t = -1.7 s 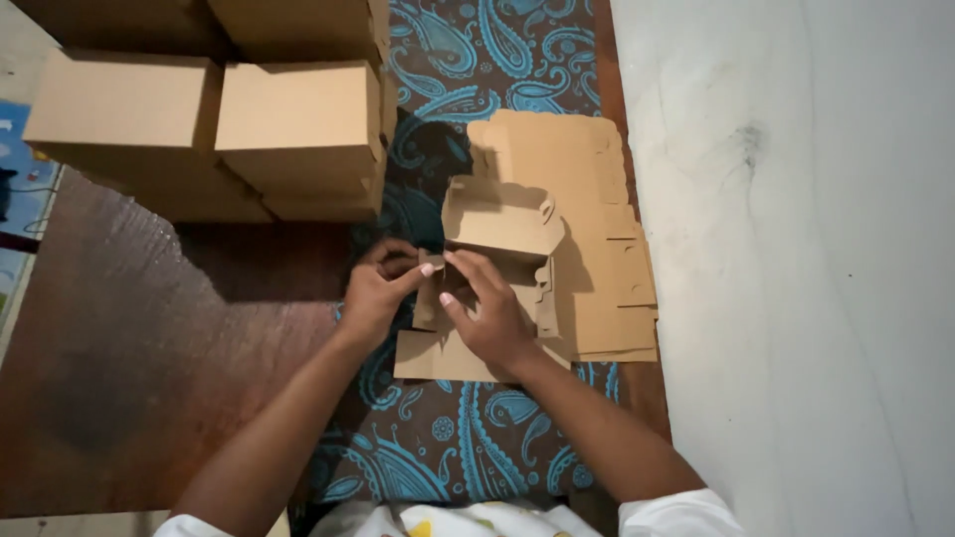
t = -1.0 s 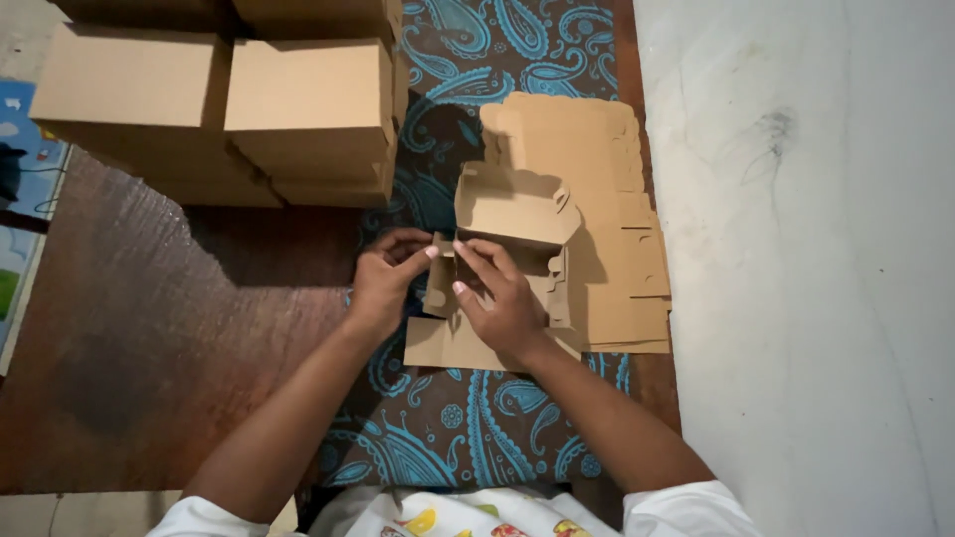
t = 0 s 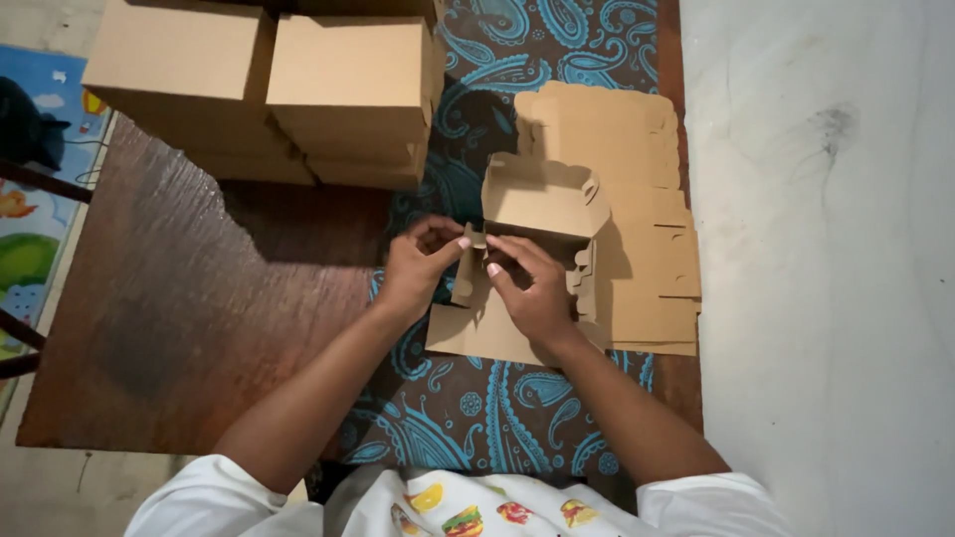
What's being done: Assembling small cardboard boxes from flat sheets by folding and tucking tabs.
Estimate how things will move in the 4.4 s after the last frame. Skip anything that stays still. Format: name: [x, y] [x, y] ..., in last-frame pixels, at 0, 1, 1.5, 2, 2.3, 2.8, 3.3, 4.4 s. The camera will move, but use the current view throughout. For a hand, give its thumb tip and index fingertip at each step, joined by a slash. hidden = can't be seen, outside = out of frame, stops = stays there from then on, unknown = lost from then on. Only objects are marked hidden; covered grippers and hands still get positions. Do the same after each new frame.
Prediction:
small brown cardboard box: [531, 251] [530, 254] [529, 257] [524, 258] [517, 243] [526, 235] [512, 240] [521, 232]
left hand: [470, 238]/[461, 226] [464, 240]/[457, 232] [470, 238]/[470, 228] [475, 251]/[464, 231] [470, 240]/[463, 231] [575, 348]/[579, 313] [588, 320]/[580, 309] [575, 301]/[574, 301]
right hand: [492, 264]/[487, 236] [488, 271]/[484, 239] [487, 272]/[480, 240] [487, 283]/[485, 232] [528, 259]/[522, 253] [588, 260]/[590, 233] stops

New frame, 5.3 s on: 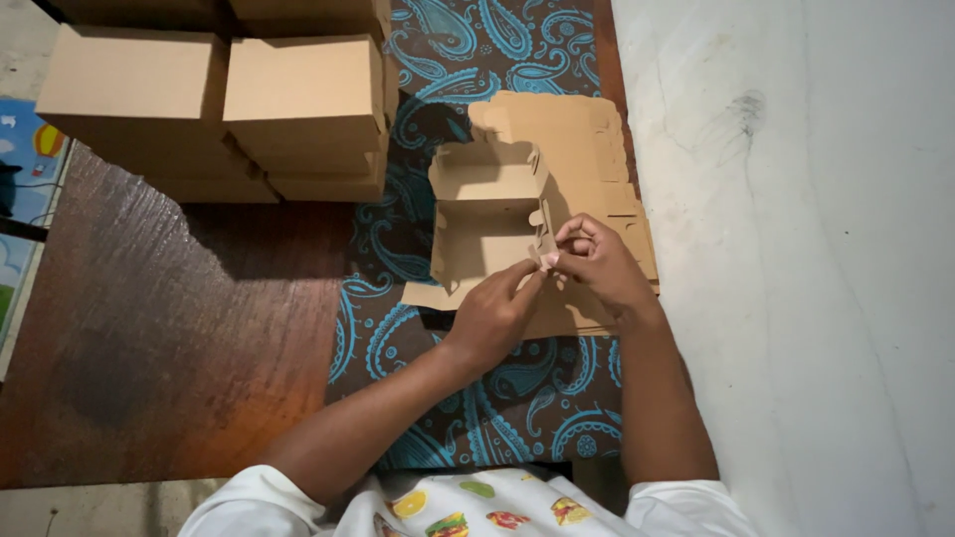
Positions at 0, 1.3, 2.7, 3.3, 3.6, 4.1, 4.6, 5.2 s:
small brown cardboard box: [488, 224] [499, 216] [516, 208] [505, 209] [510, 205] [515, 204] [493, 215] [495, 233]
left hand: [538, 286]/[544, 272] [451, 261]/[430, 254] [465, 260]/[462, 255] [467, 267]/[466, 267] [464, 260]/[466, 252] [471, 266]/[470, 266] [450, 271]/[444, 279] [457, 289]/[439, 301]
right hand: [544, 258]/[554, 239] [566, 252]/[566, 241] [475, 277]/[477, 253] [470, 276]/[467, 269] [472, 271]/[473, 265] [472, 275]/[475, 246] [478, 289]/[474, 267] [569, 219]/[564, 217]

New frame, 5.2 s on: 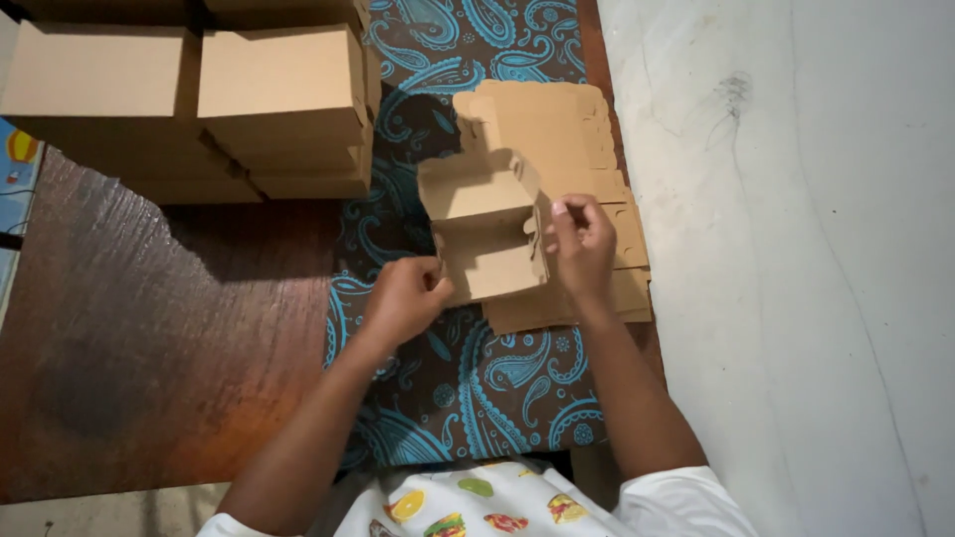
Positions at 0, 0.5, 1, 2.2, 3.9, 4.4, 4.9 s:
small brown cardboard box: [485, 227] [502, 231] [500, 221] [485, 237] [465, 197] [39, 97] [80, 63]
left hand: [448, 284]/[430, 297] [444, 285]/[434, 292] [448, 207]/[427, 173] [446, 285]/[448, 218] [403, 249]/[426, 222] [31, 127]/outside unknown
right hand: [559, 210]/[554, 209] [572, 204]/[566, 195] [563, 221]/[577, 173] [543, 278]/[526, 247] [580, 276]/[602, 164] [583, 246]/[599, 165] [534, 271]/[537, 210]

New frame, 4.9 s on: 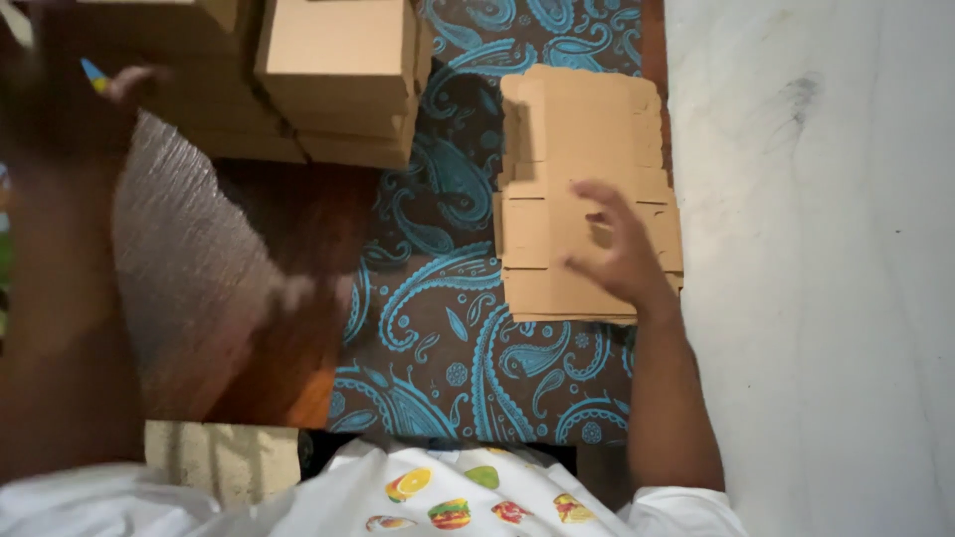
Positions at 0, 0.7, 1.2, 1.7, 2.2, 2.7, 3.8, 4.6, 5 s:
die-cut cardboard box sheet: [585, 192] [588, 193] [592, 189] [727, 181] [639, 235] [519, 281] [526, 256] stops
right hand: [562, 258]/[572, 196] [540, 311]/[530, 273] [562, 272]/[578, 269] [809, 150]/[786, 174] [787, 281]/[902, 278] [619, 309]/[627, 298] [579, 169]/[573, 142] [575, 188]/[575, 173] [585, 170]/[584, 151]

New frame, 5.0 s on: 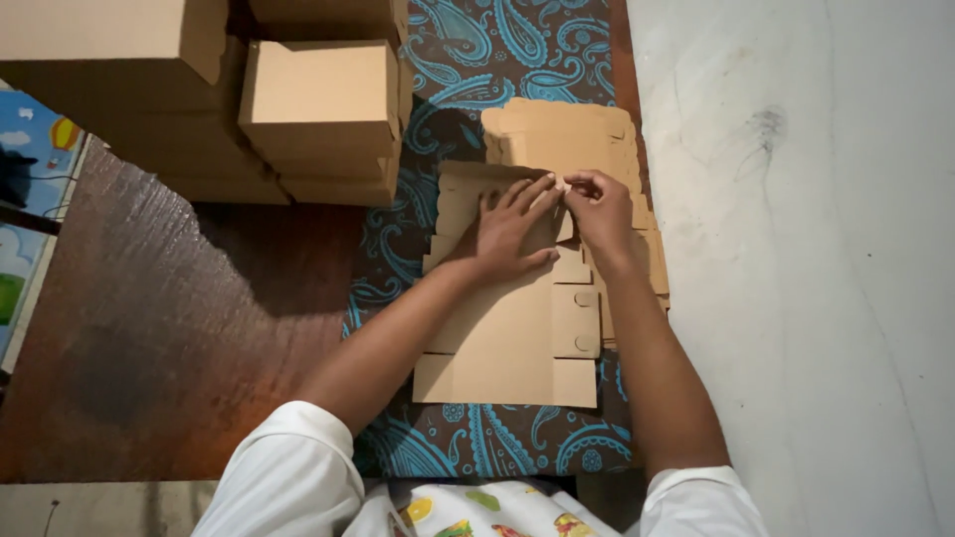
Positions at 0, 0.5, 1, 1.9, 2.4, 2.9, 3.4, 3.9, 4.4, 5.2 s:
left hand: [555, 257]/[561, 187] [553, 258]/[563, 188] [553, 253]/[565, 197] [461, 214]/[464, 173] [456, 206]/[464, 173] [465, 205]/[476, 184] [456, 201]/[463, 179] [454, 188]/[453, 180] [452, 181]/[453, 182] [461, 182]/[461, 184]
right hand: [565, 198]/[563, 179] [567, 188]/[569, 166] [562, 185]/[567, 171] [562, 201]/[559, 173] [481, 276]/[478, 239] [490, 247]/[481, 181] [486, 242]/[479, 177] [487, 231]/[478, 187] [480, 230]/[472, 204] [475, 232]/[476, 184]

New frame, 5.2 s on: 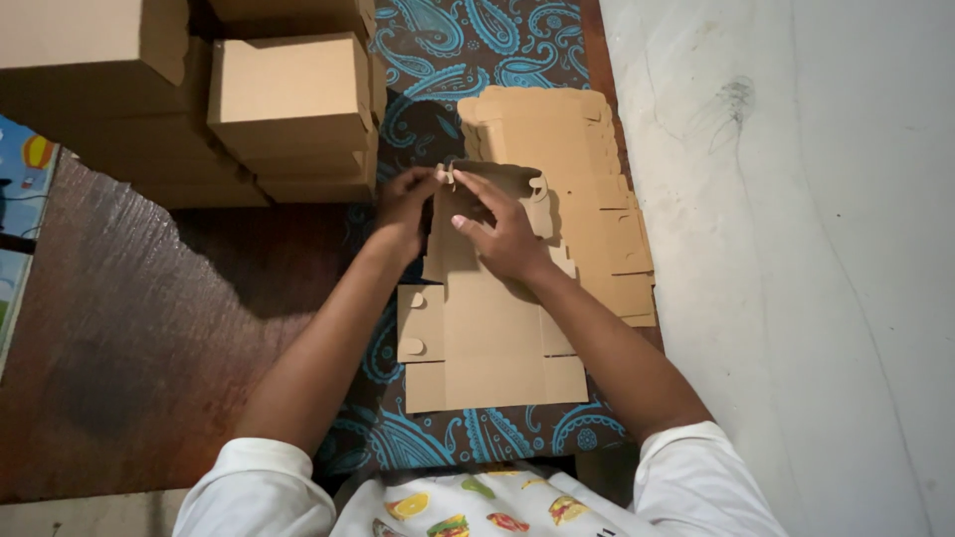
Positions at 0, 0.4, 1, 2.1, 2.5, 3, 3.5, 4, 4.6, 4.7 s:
die-cut cardboard box sheet: [489, 282] [489, 280] [488, 281] [485, 281] [487, 281] [487, 280] [473, 236] [476, 243] [478, 236] [478, 235]
left hand: [440, 173]/[441, 176] [443, 172]/[441, 174] [447, 171]/[446, 173] [442, 171]/[443, 171] [451, 178]/[447, 180] [443, 184]/[437, 181] [513, 316]/[526, 247] [519, 317]/[515, 238] [524, 308]/[534, 230] [523, 308]/[534, 231]
right hand: [456, 221]/[453, 173] [456, 219]/[456, 168] [458, 219]/[456, 172] [459, 220]/[452, 181] [452, 224]/[449, 182] [467, 211]/[468, 187] [532, 220]/[537, 196] [528, 254]/[534, 182] [540, 259]/[554, 190] [550, 242]/[562, 200]

